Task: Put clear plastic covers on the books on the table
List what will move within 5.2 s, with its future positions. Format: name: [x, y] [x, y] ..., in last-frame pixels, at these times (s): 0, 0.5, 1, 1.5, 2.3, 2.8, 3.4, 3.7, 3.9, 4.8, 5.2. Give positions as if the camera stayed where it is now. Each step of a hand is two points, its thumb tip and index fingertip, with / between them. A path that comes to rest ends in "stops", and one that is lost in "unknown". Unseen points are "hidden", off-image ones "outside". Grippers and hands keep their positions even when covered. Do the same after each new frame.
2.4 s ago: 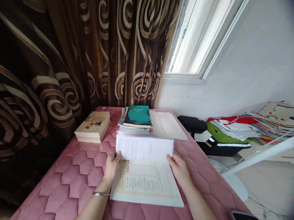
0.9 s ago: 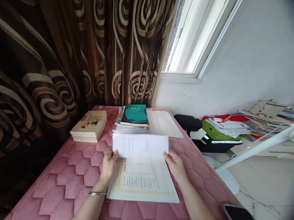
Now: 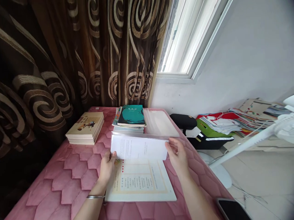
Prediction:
right hand: [167, 143]/[168, 140] [164, 136]/[165, 131] [153, 140]/[152, 133] [149, 135]/[147, 135] [149, 133]/[146, 137] [148, 138]/[145, 136] [149, 139]/[143, 135] [146, 140]/[142, 135] [141, 138]/[144, 135] [147, 136]/[140, 131] [149, 136]/[141, 131]

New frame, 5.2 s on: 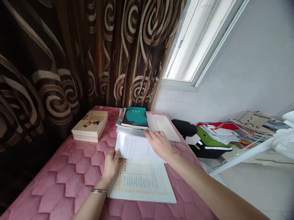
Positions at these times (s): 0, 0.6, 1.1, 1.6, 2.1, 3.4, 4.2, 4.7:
clear plastic book cover: [140, 137] [141, 138] [140, 138] [140, 138] [140, 140] [145, 141] [142, 137] [142, 136]
right hand: [153, 137]/[146, 132] [149, 142]/[144, 133] [142, 139]/[137, 135] [141, 136]/[135, 134] [137, 135]/[132, 136] [169, 148]/[162, 147] [167, 134]/[165, 137] [167, 135]/[165, 139]

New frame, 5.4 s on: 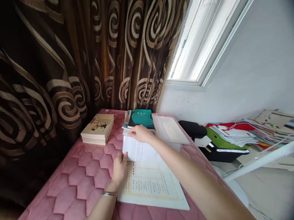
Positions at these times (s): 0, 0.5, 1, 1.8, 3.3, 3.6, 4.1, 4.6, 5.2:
clear plastic book cover: [147, 144] [146, 139] [149, 139] stops
left hand: [127, 151]/[125, 159] [127, 151]/[125, 157] [130, 151]/[125, 158] [127, 152]/[122, 152] [128, 151]/[123, 153] [128, 151]/[124, 150] [129, 151]/[127, 154] stops
right hand: [128, 134]/[130, 137] [157, 132]/[154, 130] [178, 156]/[177, 159] [174, 158]/[171, 160] [174, 159]/[172, 163] stops

